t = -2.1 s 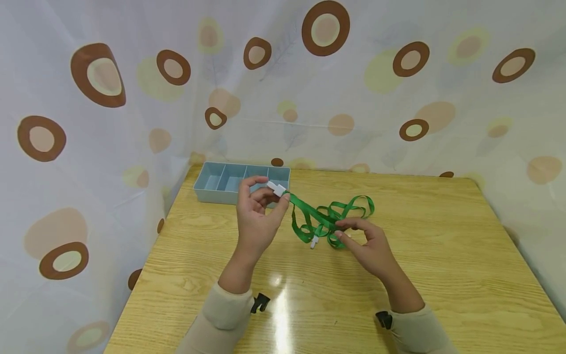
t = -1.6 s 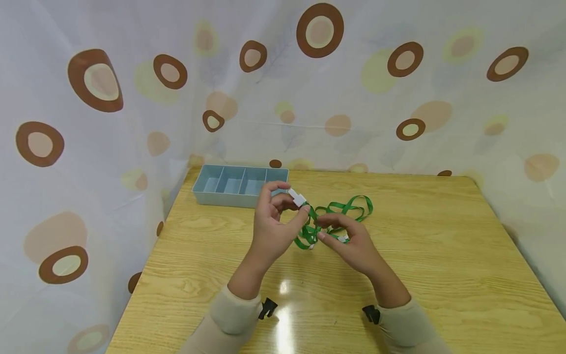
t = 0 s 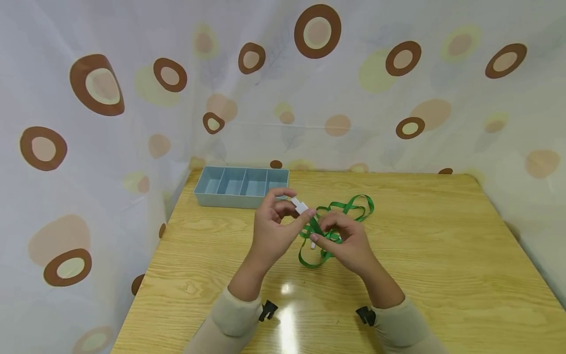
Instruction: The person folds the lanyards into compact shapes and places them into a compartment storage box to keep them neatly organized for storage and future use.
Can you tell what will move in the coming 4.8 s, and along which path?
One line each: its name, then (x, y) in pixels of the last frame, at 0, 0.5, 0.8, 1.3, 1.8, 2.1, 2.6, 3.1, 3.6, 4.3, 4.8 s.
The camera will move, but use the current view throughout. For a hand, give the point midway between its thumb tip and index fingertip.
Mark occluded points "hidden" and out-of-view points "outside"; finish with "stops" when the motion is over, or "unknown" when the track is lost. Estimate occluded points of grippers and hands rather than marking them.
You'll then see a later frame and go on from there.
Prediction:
green lanyard with white clip: (314, 232) (316, 232) (317, 232) (317, 229) (315, 235) (314, 231) (316, 226) (311, 223) (315, 216) (317, 214) (317, 226)
left hand: (311, 204) (313, 205) (303, 200) (285, 192) (269, 186) (261, 184) (246, 184) (235, 183) (229, 183) (230, 184) (245, 188)
right hand: (322, 232) (321, 229) (324, 235) (340, 247) (344, 260) (352, 257) (378, 255) (398, 255) (411, 242) (419, 232) (413, 223)

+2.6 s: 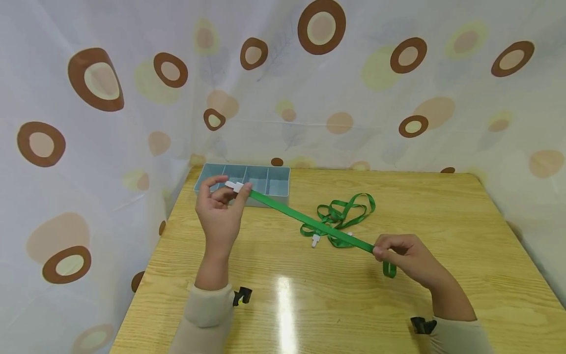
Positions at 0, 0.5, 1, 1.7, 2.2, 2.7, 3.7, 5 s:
green lanyard with white clip: (318, 225) (313, 222) (317, 215) (319, 213) (319, 225) (316, 233) (322, 222) (304, 220)
left hand: (248, 182) (237, 182) (231, 182) (231, 183) (247, 186) (276, 192) (319, 207) (304, 196)
right hand: (380, 254) (401, 255) (414, 242) (421, 232) (416, 223) (379, 211) (330, 211) (308, 229)

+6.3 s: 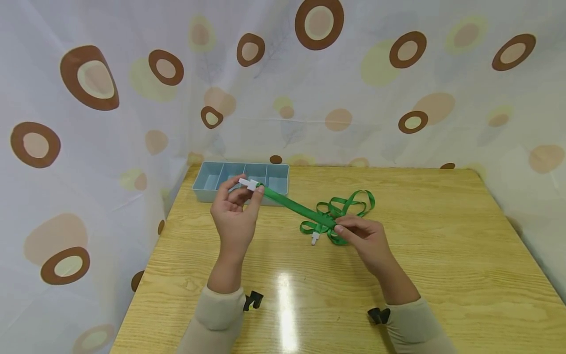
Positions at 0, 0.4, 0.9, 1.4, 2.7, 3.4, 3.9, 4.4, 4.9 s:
green lanyard with white clip: (295, 206) (295, 206) (300, 214) (300, 225) (313, 222) (311, 223) (312, 224) (312, 226) (311, 222)
left hand: (262, 183) (261, 184) (268, 189) (288, 198) (314, 213) (314, 214) (317, 215) (312, 211) (314, 209)
right hand: (339, 228) (345, 222) (349, 225) (338, 222) (325, 218) (323, 218) stops

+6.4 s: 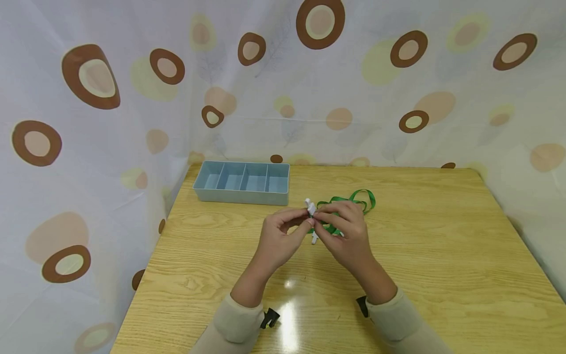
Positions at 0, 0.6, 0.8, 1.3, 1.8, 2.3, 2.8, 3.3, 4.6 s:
green lanyard with white clip: (313, 216) (308, 216) (305, 214) (297, 218) (304, 227) (301, 217) (309, 217) stops
left hand: (319, 215) (310, 206) (306, 203) (295, 200) (306, 209) (305, 206) (315, 215) (318, 220) (313, 215)
right hand: (318, 217) (316, 219) (316, 226) (311, 243) (319, 252) (319, 239) (322, 228) stops

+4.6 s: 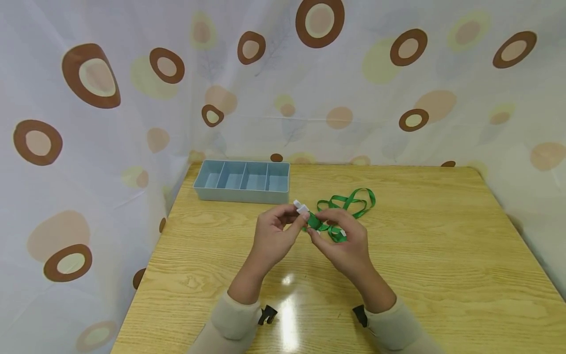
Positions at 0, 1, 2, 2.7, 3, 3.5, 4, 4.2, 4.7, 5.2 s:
green lanyard with white clip: (310, 217) (308, 214) (302, 213) (281, 209) (282, 209) (282, 210) (283, 213) (283, 213) (282, 213) (275, 199)
left hand: (313, 214) (310, 209) (305, 208) (285, 203) (285, 204) (286, 205) (287, 207) (286, 208) (285, 207) (279, 195)
right hand: (319, 223) (321, 221) (314, 222) (312, 212) (306, 206) (295, 193) (288, 192) (288, 192) stops

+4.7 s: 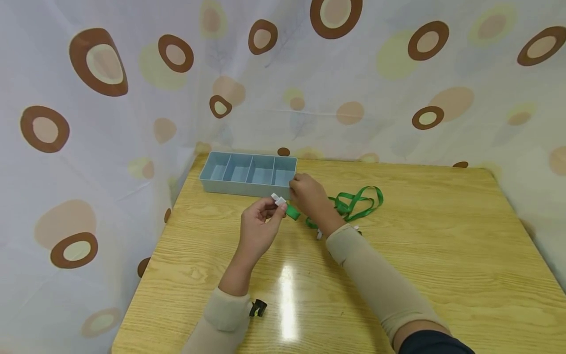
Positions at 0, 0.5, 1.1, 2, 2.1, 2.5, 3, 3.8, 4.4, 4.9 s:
green lanyard with white clip: (289, 209) (282, 195) (280, 173) (286, 179) stops
green lanyard with white clip: (314, 225) (314, 225) (314, 225) (314, 225) (314, 225) (314, 225) (314, 225) (329, 225) (326, 232) (329, 236)
left hand: (293, 204) (286, 191) (285, 170) (291, 178) (291, 178) (293, 186) (299, 200) (312, 221) (319, 228) (322, 238)
right hand: (298, 189) (299, 191) (298, 190) (298, 191) (298, 190) (298, 191) (309, 198) (328, 225) (325, 226) (329, 233)

